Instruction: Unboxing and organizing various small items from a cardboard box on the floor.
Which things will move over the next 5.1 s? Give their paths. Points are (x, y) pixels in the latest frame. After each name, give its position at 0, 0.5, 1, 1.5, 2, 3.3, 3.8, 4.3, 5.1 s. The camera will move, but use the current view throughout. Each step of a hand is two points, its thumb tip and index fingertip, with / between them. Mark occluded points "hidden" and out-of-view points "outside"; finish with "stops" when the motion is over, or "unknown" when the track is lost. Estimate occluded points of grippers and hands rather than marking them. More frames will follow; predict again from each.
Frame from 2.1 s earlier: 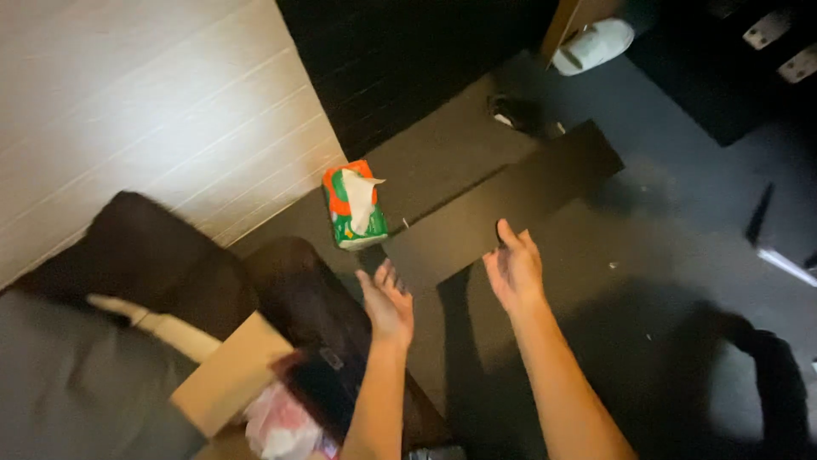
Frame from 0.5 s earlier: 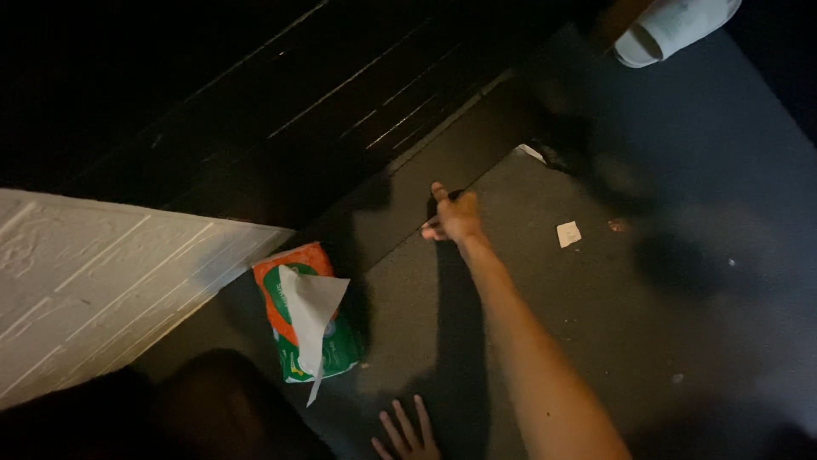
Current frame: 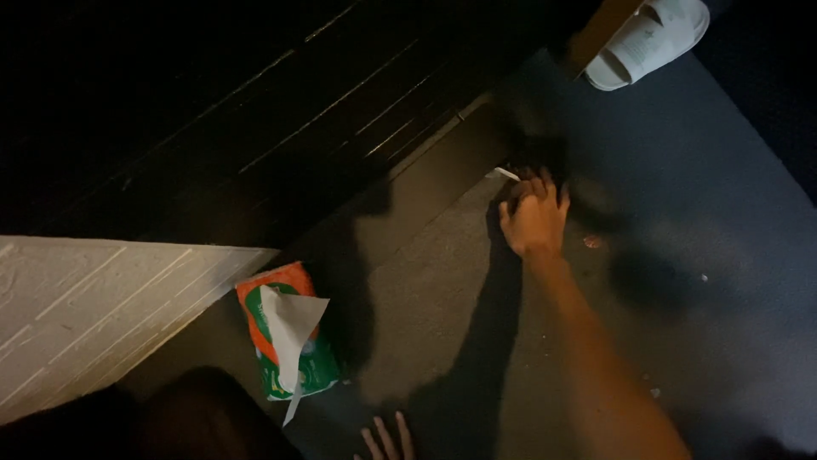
black plastic wrapper with clear tape: (530, 160) (540, 154) (528, 273) (499, 432) outside outside outside outside outside
left hand: (408, 441)/(401, 412) (402, 426)/(395, 405) (422, 448)/(397, 415) (418, 446)/(425, 415) outside outside outside outside outside
right hand: (505, 205)/(519, 190) (538, 193)/(547, 164) (540, 330)/(541, 309) outside outside outside outside outside outside

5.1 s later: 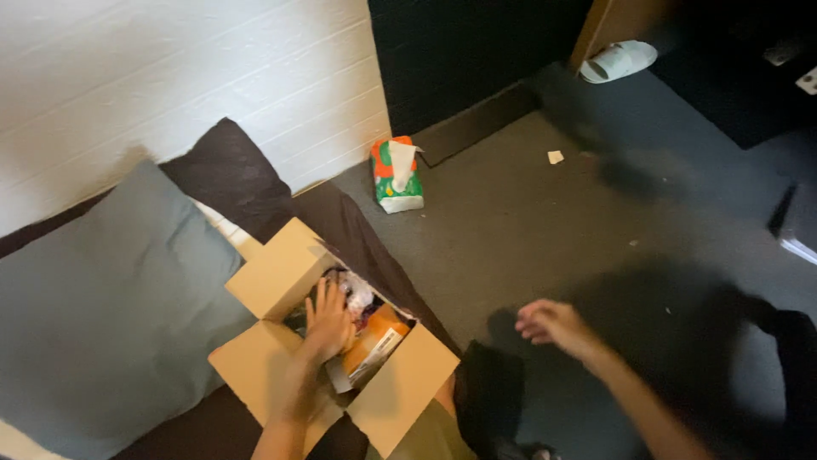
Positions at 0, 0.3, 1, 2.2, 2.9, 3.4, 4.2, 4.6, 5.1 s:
black plastic wrapper with clear tape: (306, 313) (331, 300) (323, 319) (323, 319) hidden hidden hidden hidden hidden
glossy black plastic bag: (490, 394) (490, 394) (561, 212) (545, 215) (305, 303) (323, 291) (327, 270) (310, 299) (310, 299)
green and orange tissue pack: (397, 175) (397, 175) (397, 175) (397, 175) (397, 175) (397, 175) (397, 175) (397, 175) (369, 168)
left hand: (350, 312)/(339, 283) (318, 304)/(329, 281) (533, 218)/(520, 201) (521, 198)/(513, 183) (291, 314)/(281, 296) (298, 322)/(308, 288) (281, 294)/(295, 266) (382, 180)/(332, 157) (402, 194)/(345, 187)
right hand: (533, 310)/(521, 315) (503, 393)/(499, 396) (604, 244)/(603, 229) (601, 223)/(600, 211) (333, 282)/(313, 249) (321, 344)/(312, 309) (299, 319)/(295, 286) (410, 152)/(410, 138) (551, 247)/(554, 246)

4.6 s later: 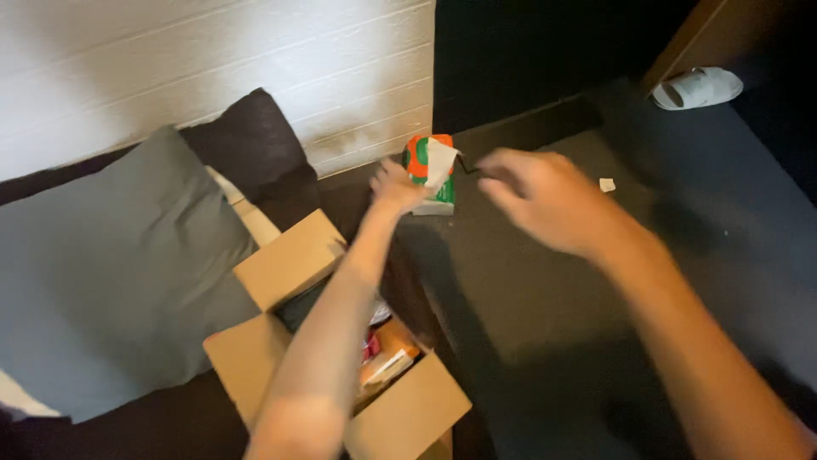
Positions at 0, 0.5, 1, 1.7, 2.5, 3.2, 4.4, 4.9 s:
green and orange tissue pack: (431, 172) (418, 171) (432, 187) (629, 247) (621, 312) (626, 353) (586, 329) (655, 329)
left hand: (433, 193)/(381, 158) (449, 206)/(388, 189) (431, 201)/(390, 197) (555, 247)/(553, 204) (556, 317)/(566, 246) (557, 354)/(568, 278) (602, 308)/(632, 303) (589, 313)/(588, 333)
right hand: (485, 188)/(486, 168) (610, 298)/(612, 295) (609, 294)/(613, 298) (797, 250)/(710, 218) (709, 343)/(704, 293) (714, 404)/(723, 343) (698, 407)/(690, 336) (669, 380)/(679, 334)

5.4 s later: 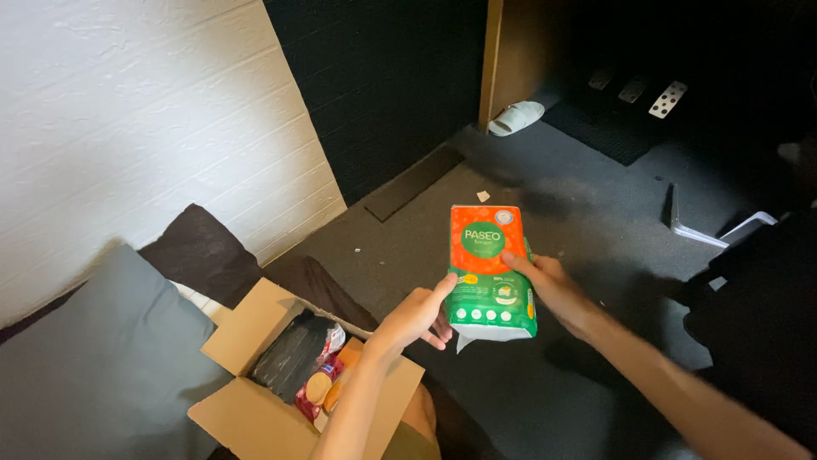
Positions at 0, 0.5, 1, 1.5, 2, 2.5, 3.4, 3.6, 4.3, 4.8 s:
green and orange tissue pack: (492, 272) (471, 286) (460, 276) (460, 278) (425, 247) (399, 233) (324, 228) (335, 228) stops
left hand: (452, 274)/(455, 324) (467, 269)/(443, 269) (455, 276)/(442, 264) (435, 274)/(469, 258) (401, 257)/(418, 240) (352, 225)/(350, 228) (347, 243)/(342, 254) (427, 265)/(396, 253) (445, 275)/(404, 243) (449, 271)/(405, 242)
right hand: (507, 258)/(495, 269) (489, 259)/(485, 276) (518, 242)/(507, 247) (555, 221)/(532, 230) (514, 227)/(475, 231) (423, 209)/(441, 203) (428, 225)/(433, 224) (460, 210)/(465, 205) (487, 183)/(485, 179) (466, 185)/(467, 181)

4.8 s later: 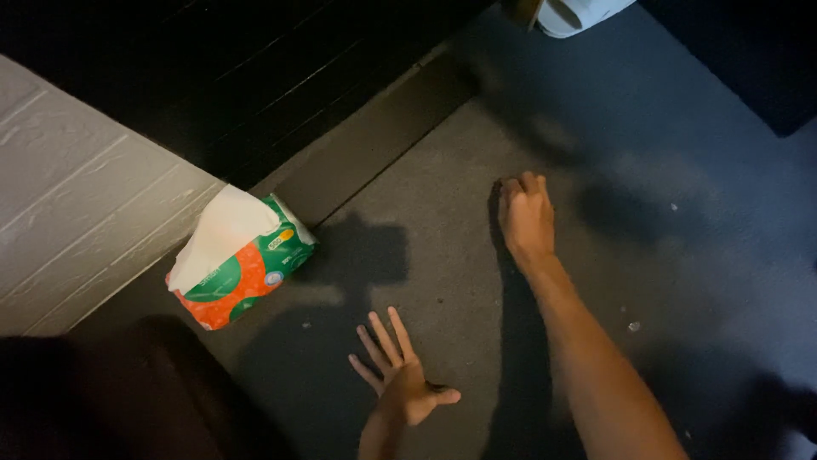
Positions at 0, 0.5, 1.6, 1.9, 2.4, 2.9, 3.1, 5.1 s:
small white paper scrap: (508, 200) (502, 219) (474, 382) (479, 401) (351, 365) (247, 413) stops
left hand: (467, 399)/(389, 312) (462, 416)/(386, 323) outside outside outside outside outside outside
right hand: (506, 195)/(508, 184) (518, 273)/(506, 255) outside outside outside outside outside outside

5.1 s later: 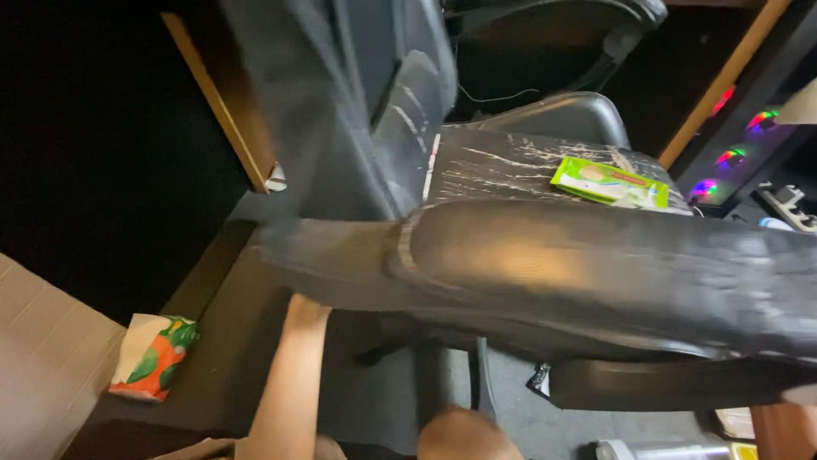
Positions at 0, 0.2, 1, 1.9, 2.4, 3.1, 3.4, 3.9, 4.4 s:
worn black gaming chair: (485, 192) (431, 178) (391, 221) (399, 238) (341, 232) (290, 226) (316, 250) stops
red utility knife: hidden hidden hidden hidden hidden hidden outside outside (566, 430)
left hand: (356, 218)/(374, 211) (330, 237)/(349, 225) (250, 267)/(276, 243) (230, 319)/(258, 277) (180, 387)/(213, 330) (57, 411)/(116, 321) (247, 429)/(228, 431) outside/(521, 449) (492, 450)/(487, 434)

